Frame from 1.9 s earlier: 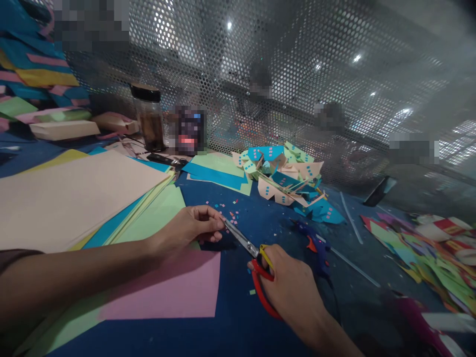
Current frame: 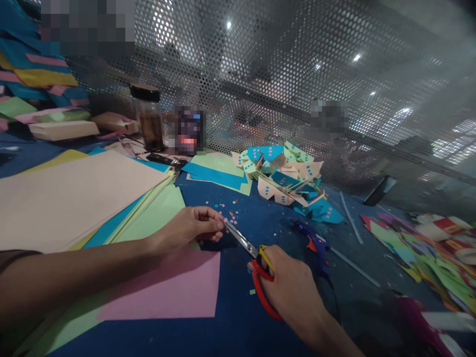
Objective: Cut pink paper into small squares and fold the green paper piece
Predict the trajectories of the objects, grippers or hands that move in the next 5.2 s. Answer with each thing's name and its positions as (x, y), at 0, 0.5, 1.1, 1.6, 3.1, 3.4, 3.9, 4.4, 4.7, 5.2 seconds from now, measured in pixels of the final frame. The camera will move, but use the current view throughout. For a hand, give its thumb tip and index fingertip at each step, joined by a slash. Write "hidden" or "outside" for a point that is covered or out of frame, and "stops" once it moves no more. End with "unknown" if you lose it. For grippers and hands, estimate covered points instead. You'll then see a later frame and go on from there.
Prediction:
scissors with red and yellow handles: (257, 257) (257, 257) (259, 255) (260, 253) (256, 256) (256, 256) (257, 256) (260, 254) (261, 253) (261, 240)
tiny pink paper piece: (225, 220) (225, 220) (225, 221) (225, 220) (221, 218) (221, 218) (221, 218) (225, 220) (223, 220) (224, 207)
left hand: (228, 223)/(223, 224) (229, 225)/(222, 226) (230, 221)/(223, 225) (229, 222)/(224, 223) (229, 223)/(222, 225) (229, 223)/(222, 225) (228, 223)/(222, 226) (229, 221)/(224, 221) (228, 220)/(222, 222) (228, 207)/(219, 217)
right hand: (255, 262)/(263, 268) (257, 262)/(263, 269) (257, 261)/(264, 265) (257, 260)/(264, 263) (253, 263)/(262, 267) (253, 265)/(261, 267) (255, 262)/(262, 266) (257, 258)/(264, 263) (257, 257)/(264, 263) (259, 245)/(265, 246)

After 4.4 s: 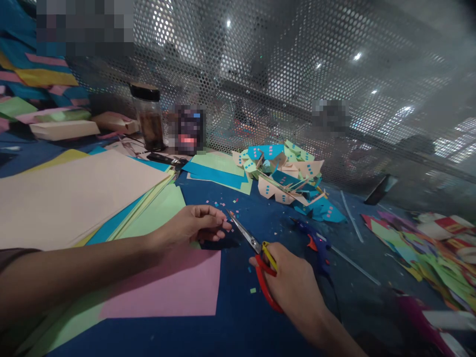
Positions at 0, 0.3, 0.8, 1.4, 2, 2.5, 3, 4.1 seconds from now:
scissors with red and yellow handles: (260, 253) (261, 252) (262, 238) (256, 227) (254, 226) (245, 246) (256, 243) (249, 247)
pink paper sheet: (170, 286) (170, 286) (170, 286) (170, 286) (181, 286) (179, 286) (195, 296) (173, 325)
tiny pink paper piece: (225, 219) (223, 219) (224, 206) hidden hidden hidden hidden hidden
left hand: (229, 220)/(225, 220) (228, 219)/(222, 221) (228, 206)/(219, 216) (189, 260)/(196, 235) (186, 279)/(192, 247) (179, 272)/(194, 238) (204, 261)/(215, 222) (209, 264)/(204, 260)
right hand: (257, 257)/(264, 262) (258, 256)/(265, 261) (260, 244)/(266, 245) (255, 233)/(264, 233) (251, 231)/(259, 235) (231, 251)/(240, 252) (234, 254)/(238, 250) (235, 261)/(239, 257)

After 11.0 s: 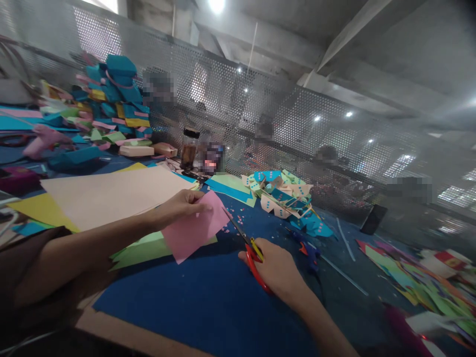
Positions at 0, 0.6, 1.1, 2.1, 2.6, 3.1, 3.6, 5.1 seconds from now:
pink paper sheet: (193, 226) (194, 229) (193, 237) stops
left hand: (213, 209)/(198, 214) (212, 213)/(200, 215) (216, 216)/(205, 220) (217, 219)/(208, 225) (215, 219)/(207, 225) (216, 220)/(209, 225) (215, 220)/(209, 225) (217, 214)/(205, 222)

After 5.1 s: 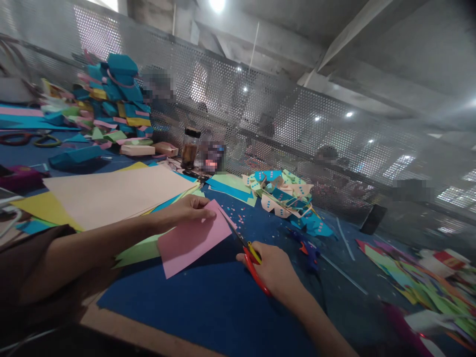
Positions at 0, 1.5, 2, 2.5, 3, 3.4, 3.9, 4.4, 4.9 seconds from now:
pink paper sheet: (193, 238) (192, 249) stops
left hand: (219, 213)/(206, 221) (220, 222)/(209, 229) (220, 223)/(209, 230) (221, 224)/(209, 230) (221, 224)/(210, 231) (221, 225)/(211, 231) (221, 225)/(210, 232) (221, 225)/(210, 232) (221, 226)/(214, 232)

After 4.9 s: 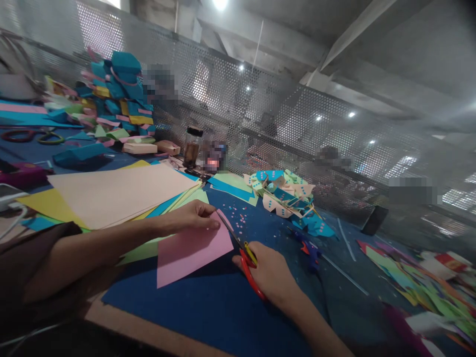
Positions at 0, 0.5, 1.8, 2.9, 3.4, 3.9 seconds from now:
scissors with red and yellow handles: (243, 251) (243, 252) (254, 241) (270, 232) (262, 229) (261, 225)
pink paper sheet: (193, 249) (192, 251) (172, 215) (172, 207) stops
narrow pink paper strip: (227, 222) (224, 237) stops
left hand: (223, 225)/(216, 231) (222, 227)/(217, 233) (192, 191)/(195, 185) (211, 226)/(211, 231) stops
right hand: (237, 258)/(248, 262) (236, 258)/(246, 264) (245, 240)/(257, 253) (259, 227)/(254, 242) (249, 222)/(253, 228) (252, 218)/(255, 225)

